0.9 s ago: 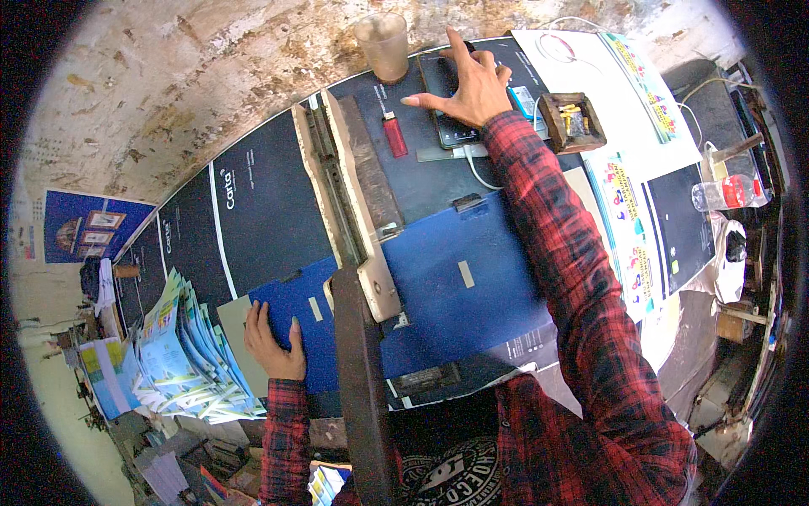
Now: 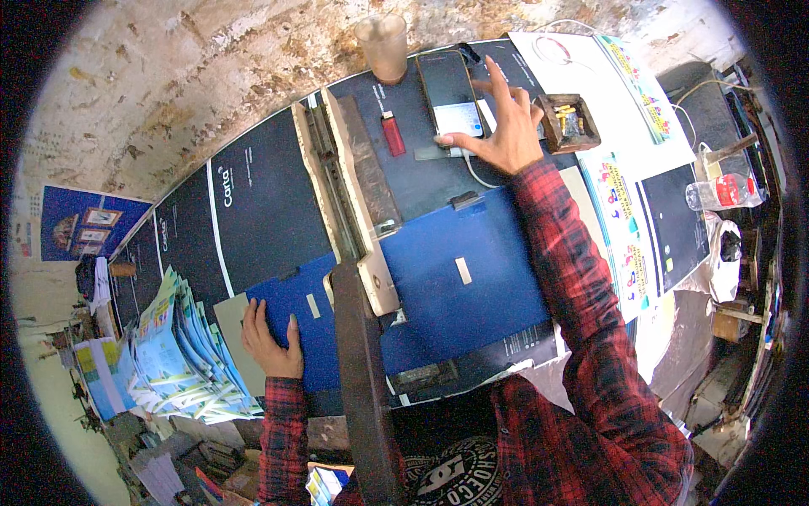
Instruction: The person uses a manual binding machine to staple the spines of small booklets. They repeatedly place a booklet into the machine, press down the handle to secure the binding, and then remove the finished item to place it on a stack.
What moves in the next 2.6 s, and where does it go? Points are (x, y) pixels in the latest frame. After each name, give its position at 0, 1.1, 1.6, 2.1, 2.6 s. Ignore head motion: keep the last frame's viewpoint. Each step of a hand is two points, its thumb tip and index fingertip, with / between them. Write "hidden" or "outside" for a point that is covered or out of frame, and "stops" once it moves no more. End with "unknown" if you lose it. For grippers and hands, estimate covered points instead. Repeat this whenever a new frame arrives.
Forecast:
left hand: (290, 320)/(261, 302) (288, 319)/(259, 301) (285, 320)/(260, 302) (277, 321)/(259, 303) (274, 324)/(260, 306)
right hand: (443, 140)/(490, 59) (440, 128)/(493, 53) (472, 72)/(490, 33) (456, 78)/(463, 35) (670, 65)/(682, 63)

